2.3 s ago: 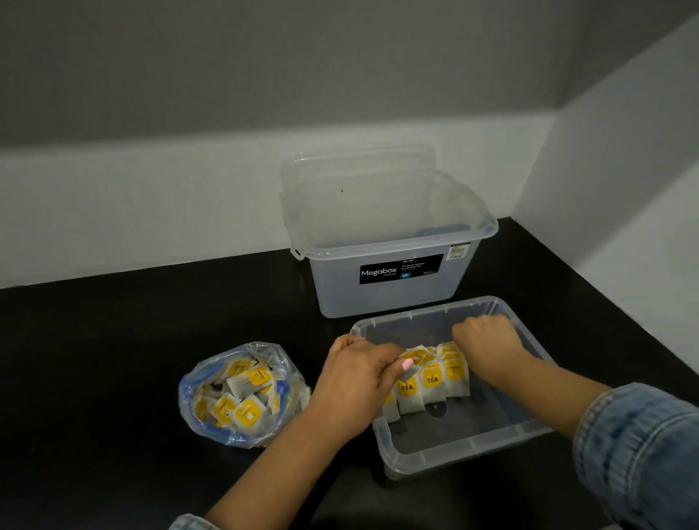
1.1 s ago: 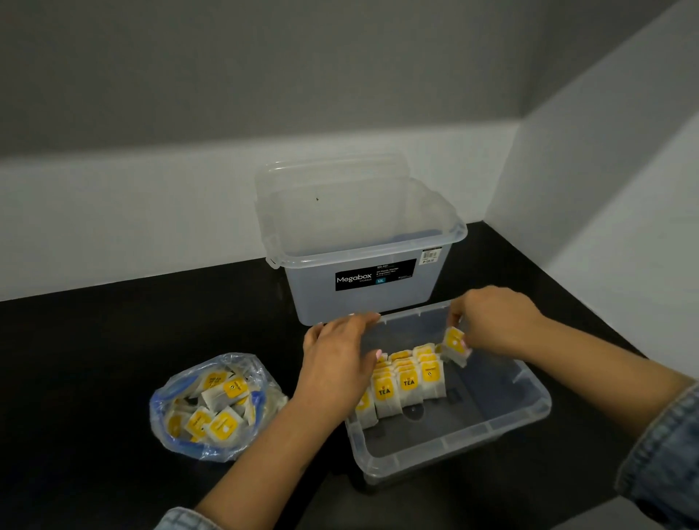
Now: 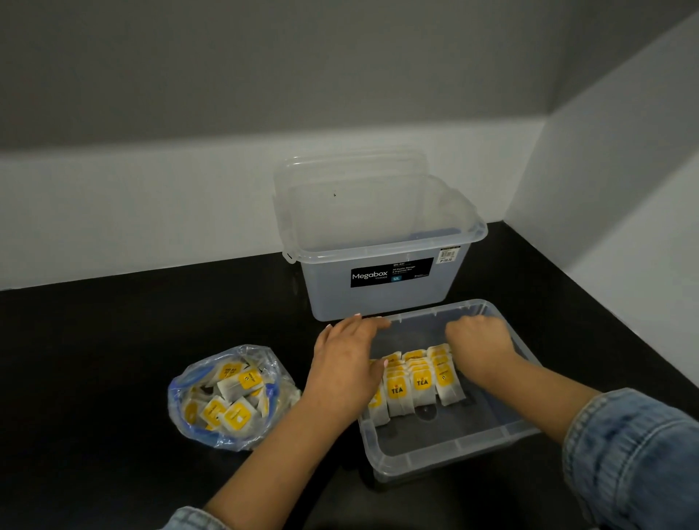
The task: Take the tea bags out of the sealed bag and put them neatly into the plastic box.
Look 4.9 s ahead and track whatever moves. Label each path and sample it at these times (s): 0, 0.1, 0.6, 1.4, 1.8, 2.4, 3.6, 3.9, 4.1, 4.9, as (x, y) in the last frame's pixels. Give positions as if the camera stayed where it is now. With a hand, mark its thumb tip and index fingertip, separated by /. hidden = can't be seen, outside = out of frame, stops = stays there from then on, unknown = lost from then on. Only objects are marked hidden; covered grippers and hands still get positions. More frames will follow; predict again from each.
yellow-tagged tea bag: hidden hidden hidden hidden hidden hidden (162, 385) (165, 359) (198, 335) (305, 322)
yellow-tagged tea bag: hidden hidden hidden hidden hidden hidden hidden (210, 404) (254, 372) (469, 372)
left hand: (386, 352)/(389, 309) (385, 352)/(389, 308) (386, 352)/(390, 309) (347, 340)/(356, 311) (208, 368)/(208, 341) (190, 388)/(180, 346) (161, 379)/(166, 364) (165, 350)/(174, 336) (199, 326)/(207, 314) (305, 314)/(311, 302)
right hand: (461, 340)/(457, 333) (461, 342)/(455, 334) (464, 392)/(447, 385) (446, 381)/(429, 381) (294, 362)/(291, 356) (236, 411)/(245, 386) (240, 424)/(234, 408) (219, 401)/(220, 387) (265, 357)/(265, 354) (467, 342)/(464, 338)

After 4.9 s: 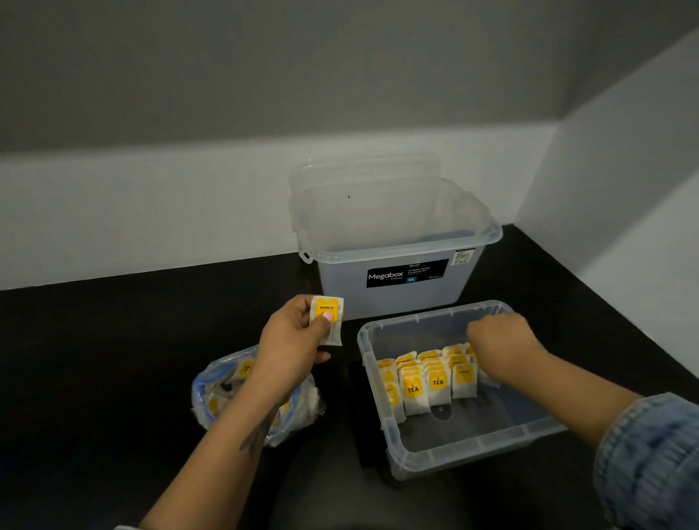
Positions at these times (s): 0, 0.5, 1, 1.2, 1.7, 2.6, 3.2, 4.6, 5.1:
yellow-tagged tea bag: (327, 319) (359, 323) (424, 334) (479, 346) (482, 374) hidden hidden (484, 378) (484, 378)
yellow-tagged tea bag: (484, 372) (479, 365) (478, 359) stops
left hand: (326, 311)/(332, 300) (363, 315)/(364, 309) (431, 336)/(416, 307) (417, 351)/(410, 312) (408, 350)/(404, 317) (334, 326)/(346, 303) (227, 366)/(200, 326) (202, 379)/(206, 365) (207, 385)/(208, 369)
right hand: (482, 342)/(479, 338) (479, 341)/(474, 337) (426, 322)/(425, 317) (477, 332)/(476, 325) (484, 349)/(483, 348) (470, 404)/(449, 399) (316, 375)/(316, 364) (232, 383)/(235, 369) (249, 424)/(259, 379)

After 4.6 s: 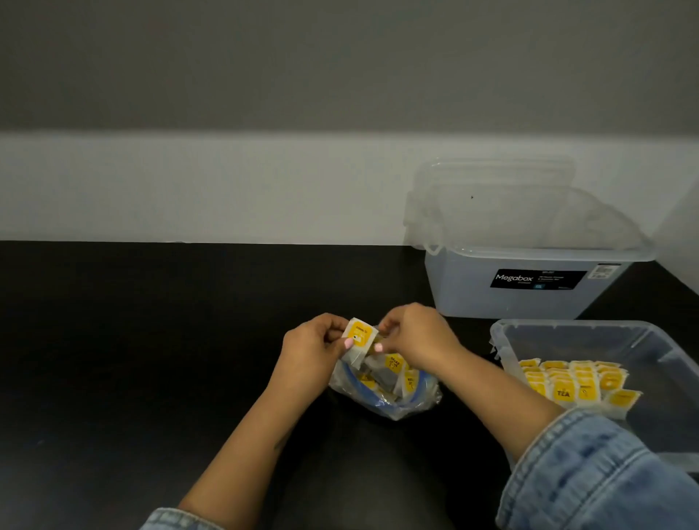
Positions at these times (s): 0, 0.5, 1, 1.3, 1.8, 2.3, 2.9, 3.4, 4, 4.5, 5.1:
yellow-tagged tea bag: (358, 340) (359, 347) (360, 339) (362, 338) (350, 316) (407, 307) (486, 293) (518, 294) (525, 308) (571, 319) (586, 328)
yellow-tagged tea bag: hidden hidden hidden hidden (389, 330) (438, 292) (628, 325) (622, 408) (620, 402) (656, 402) (656, 402)
yellow-tagged tea bag: hidden hidden hidden hidden (397, 358) (431, 320) (509, 309) (548, 311) (556, 325) (615, 340) (638, 342)
left hand: (352, 337)/(356, 325) (354, 344)/(356, 330) (355, 338)/(356, 325) (357, 336)/(358, 322) (344, 314)/(347, 304) (413, 301)/(424, 310) (489, 310)/(488, 294) (519, 311)/(520, 297) (531, 326)/(525, 309) (590, 342)/(577, 314) (604, 339)/(596, 322)
right hand: (371, 347)/(371, 336) (373, 389)/(378, 352) (386, 396)/(385, 371) (391, 382)/(389, 367) (387, 338)/(381, 328) (424, 301)/(429, 295) (625, 336)/(624, 328) (641, 392)/(634, 386) (631, 376)/(621, 357) (592, 364)/(590, 326) (609, 357)/(593, 347)

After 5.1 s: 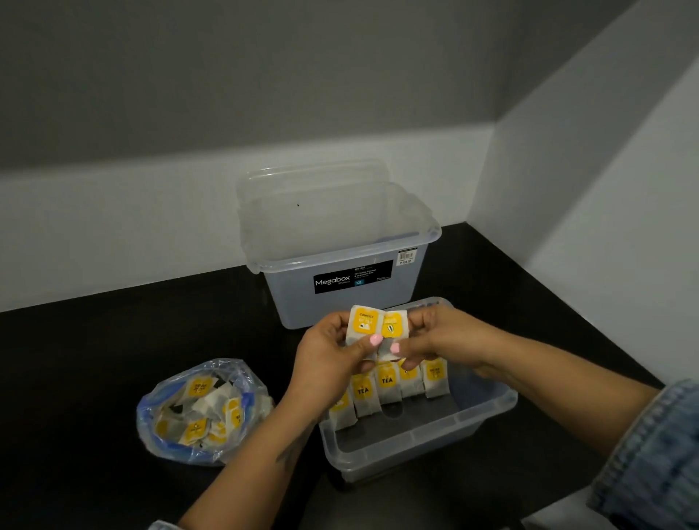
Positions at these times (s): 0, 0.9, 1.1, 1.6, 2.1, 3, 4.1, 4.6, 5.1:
yellow-tagged tea bag: (364, 328) (377, 334) (373, 335) (374, 335) (410, 349) (446, 399) hidden (448, 396) (448, 396)
yellow-tagged tea bag: (393, 333) (443, 383) (442, 393) (441, 386) (441, 386) hidden hidden hidden hidden
left hand: (379, 334)/(371, 320) (390, 342)/(382, 322) (388, 345)/(380, 326) (390, 348)/(372, 319) (407, 362)/(381, 310) (392, 361)/(373, 315) (188, 388)/(203, 365) (178, 426)/(183, 376) (186, 425)/(190, 374)
right hand: (388, 349)/(381, 341) (433, 377)/(426, 374) (432, 375)/(424, 376) (426, 351)/(410, 343) (407, 340)/(407, 336) (430, 367)/(422, 369) (267, 383)/(262, 373) (229, 425)/(222, 411) (227, 416)/(230, 410)

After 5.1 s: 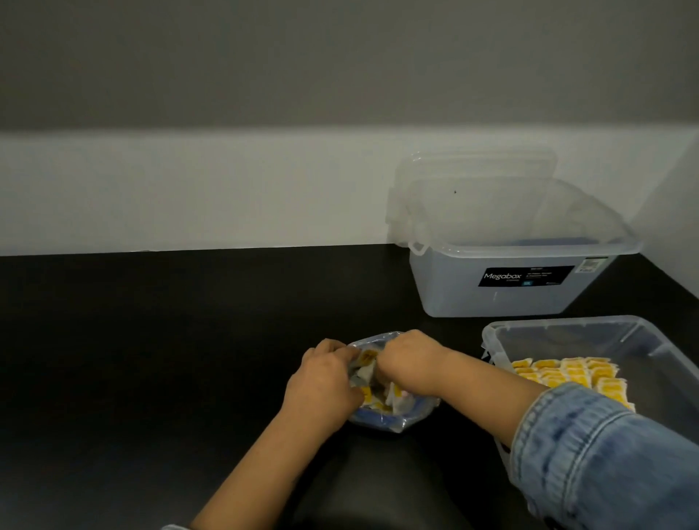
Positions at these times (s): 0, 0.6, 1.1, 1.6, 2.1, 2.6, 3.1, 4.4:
yellow-tagged tea bag: hidden (394, 313) (404, 309) (460, 290) (619, 363) (605, 405) (605, 406) hidden
yellow-tagged tea bag: hidden (386, 319) (387, 315) (423, 309) (458, 299) (474, 304) (489, 310) (599, 416)
yellow-tagged tea bag: hidden (390, 336) (412, 330) (442, 327) (475, 313) (491, 318) (507, 323) (504, 324)
left hand: (362, 385)/(361, 338) (366, 293)/(387, 300) (387, 307)/(407, 311) (414, 303)/(433, 302) (447, 295)/(466, 293) (466, 299)/(477, 297) (480, 304)/(493, 302) (514, 329)/(495, 300)
right hand: (389, 385)/(387, 380) (387, 321)/(393, 320) (423, 278)/(414, 291) (450, 288)/(458, 290) (597, 357)/(593, 354) (588, 380)/(580, 386) (565, 341)/(560, 340) (588, 407)/(577, 398)

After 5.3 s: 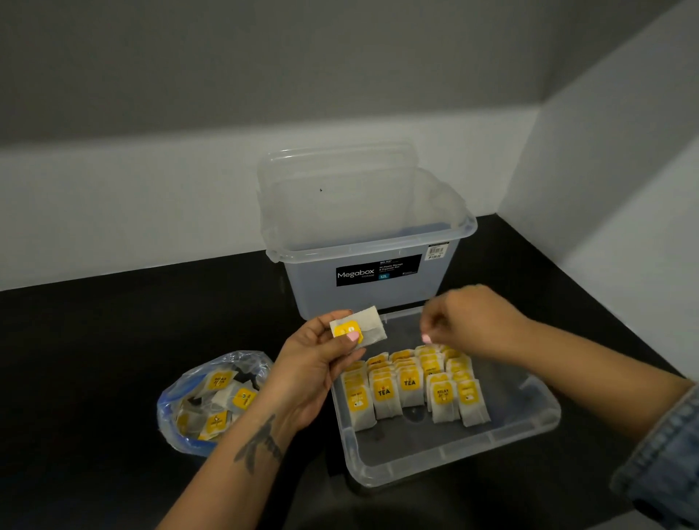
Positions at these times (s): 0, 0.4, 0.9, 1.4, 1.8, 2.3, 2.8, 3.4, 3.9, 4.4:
yellow-tagged tea bag: (358, 329) (397, 349) (418, 397) stops
bunch of tea bags: hidden hidden hidden hidden hidden hidden hidden hidden (223, 400) (194, 389)
left hand: (357, 333)/(355, 311) (413, 351)/(383, 289) (394, 361)/(373, 289) (368, 356)/(348, 290) (272, 330)/(282, 300) (195, 384)/(191, 355) (184, 385)/(190, 356) (189, 387)/(195, 353) (190, 373)/(200, 343) (190, 346)/(211, 333)
right hand: (417, 333)/(417, 330) (398, 354)/(390, 332) (416, 385)/(416, 382) (418, 371)/(418, 375) (387, 355)/(389, 348) (229, 388)/(235, 384) (238, 426)/(250, 392) (245, 413)/(249, 395) (245, 384)/(222, 359) (208, 381)/(198, 366)

